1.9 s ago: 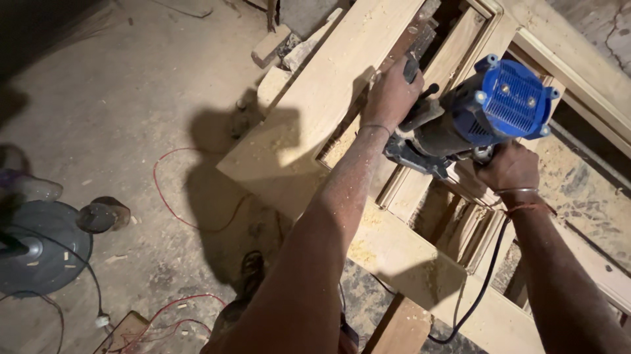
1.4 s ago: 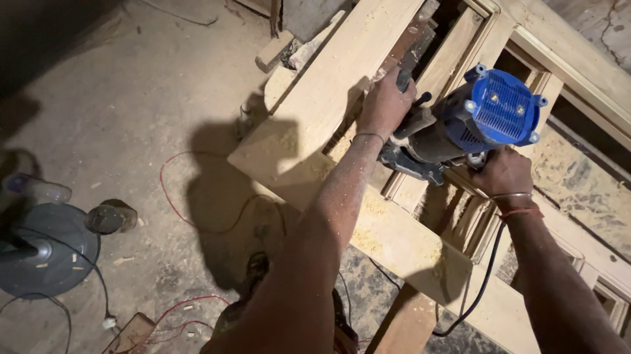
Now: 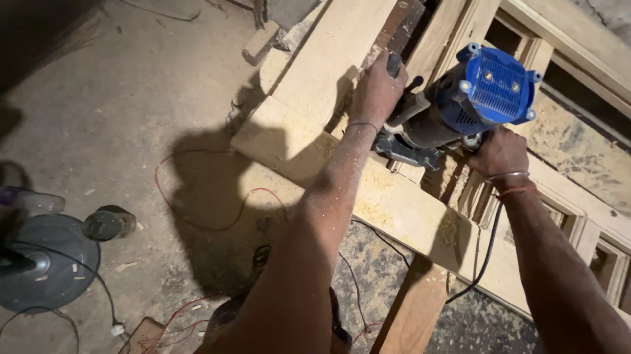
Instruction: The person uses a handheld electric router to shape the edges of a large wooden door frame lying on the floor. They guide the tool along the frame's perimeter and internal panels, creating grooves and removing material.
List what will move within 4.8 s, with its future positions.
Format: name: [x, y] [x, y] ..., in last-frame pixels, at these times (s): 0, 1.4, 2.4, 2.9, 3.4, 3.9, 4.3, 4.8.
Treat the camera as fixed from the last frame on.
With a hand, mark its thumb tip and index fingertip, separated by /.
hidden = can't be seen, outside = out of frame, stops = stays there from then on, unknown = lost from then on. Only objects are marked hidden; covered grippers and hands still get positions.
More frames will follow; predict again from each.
left hand: [403, 65]/[394, 61] [401, 70]/[392, 64] [400, 75]/[394, 76] [403, 66]/[395, 65] [406, 67]/[395, 64] [400, 75]/[391, 70] [398, 79]/[390, 77] [397, 81]/[388, 79]
right hand: [464, 154]/[485, 133] [467, 150]/[488, 132] [470, 162]/[488, 152] [471, 151]/[491, 138] [476, 149]/[494, 145] [471, 156]/[487, 143] [465, 157]/[480, 144] [464, 161]/[480, 144]

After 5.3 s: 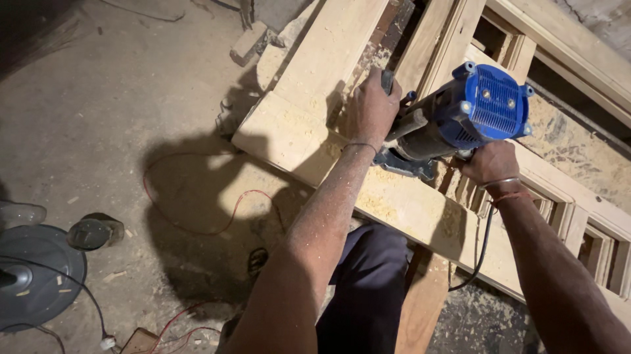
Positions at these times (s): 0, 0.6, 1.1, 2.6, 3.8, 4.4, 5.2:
left hand: [393, 82]/[385, 81] [394, 85]/[385, 85] [393, 87]/[384, 87] [393, 69]/[384, 68] [402, 68]/[394, 69] [404, 71]/[394, 72] [390, 80]/[384, 82]
right hand: [454, 161]/[469, 142] [460, 172]/[476, 162] [453, 169]/[471, 154] [456, 148]/[463, 123] [461, 157]/[478, 145] [464, 160]/[478, 145] [460, 162]/[462, 132]

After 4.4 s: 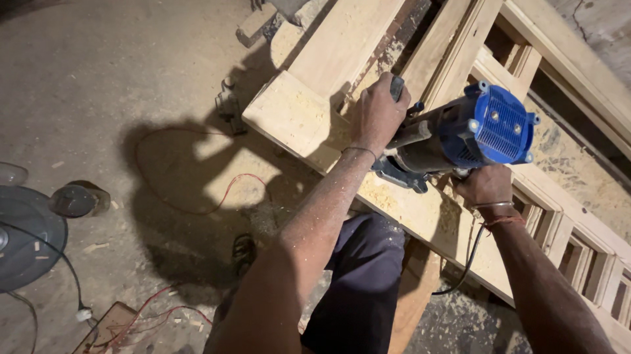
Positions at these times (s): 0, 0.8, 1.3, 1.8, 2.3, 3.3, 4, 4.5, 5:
left hand: [405, 87]/[396, 87] [391, 95]/[385, 96] [383, 90]/[375, 90] [386, 88]/[380, 83] [390, 88]/[384, 84] [388, 91]/[379, 90] [395, 81]/[386, 83] [395, 90]/[387, 88] [395, 88]/[386, 87]
right hand: [454, 177]/[468, 165] [450, 180]/[454, 152] [440, 174]/[441, 146] [440, 167]/[457, 161] [444, 175]/[457, 161] [438, 177]/[446, 148] [448, 171]/[457, 153] [441, 183]/[454, 168] [435, 185]/[452, 177]

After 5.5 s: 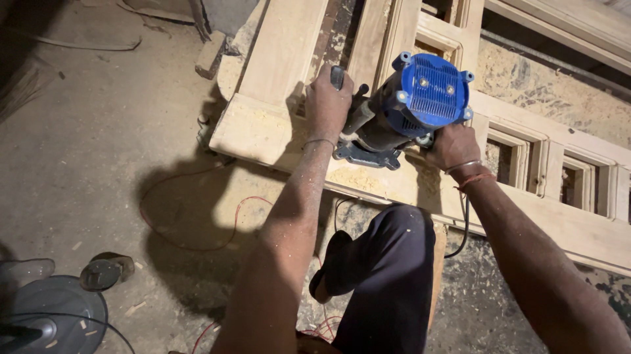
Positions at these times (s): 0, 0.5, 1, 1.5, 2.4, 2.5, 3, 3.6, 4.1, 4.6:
left hand: [346, 74]/[340, 74] [346, 76]/[339, 76] [351, 61]/[346, 64] [354, 45]/[348, 45] [351, 65]/[345, 67] [350, 69]/[342, 69] [350, 72]/[343, 75] [349, 79]/[344, 80] [345, 80]/[339, 80] [337, 90]/[330, 92]
right hand: [418, 146]/[433, 129] [418, 149]/[435, 139] [427, 133]/[437, 112] [433, 119]/[443, 94] [427, 138]/[436, 121] [421, 143]/[435, 129] [412, 154]/[430, 133] [417, 154]/[432, 143] [410, 156]/[427, 145] [401, 166]/[414, 160]

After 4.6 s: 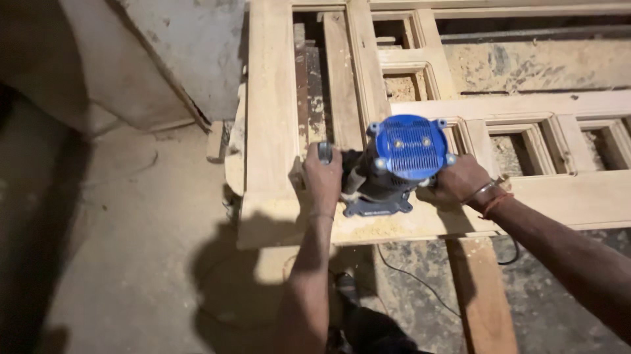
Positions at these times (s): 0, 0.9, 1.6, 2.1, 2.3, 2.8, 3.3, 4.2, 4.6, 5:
right hand: [420, 191]/[431, 179] [412, 200]/[427, 179] [418, 193]/[430, 165] [409, 196]/[430, 172] [409, 194]/[431, 173] [412, 194]/[432, 174] [413, 195]/[431, 173] [411, 194]/[430, 174] [413, 194]/[431, 174] [411, 192]/[428, 169]

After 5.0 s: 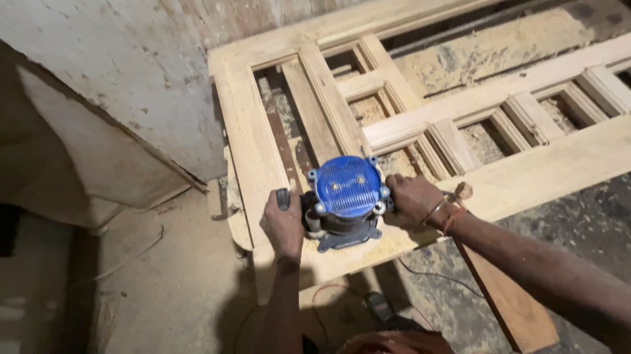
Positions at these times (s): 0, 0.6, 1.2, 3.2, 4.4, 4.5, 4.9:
left hand: [293, 191]/[288, 197] [291, 193]/[287, 198] [288, 194]/[286, 200] [291, 188]/[286, 186] [276, 195]/[269, 200] stops
right hand: [384, 211]/[394, 186] [382, 209]/[392, 186] [381, 210]/[390, 188] [376, 218]/[387, 192] [368, 215]/[380, 190] stops

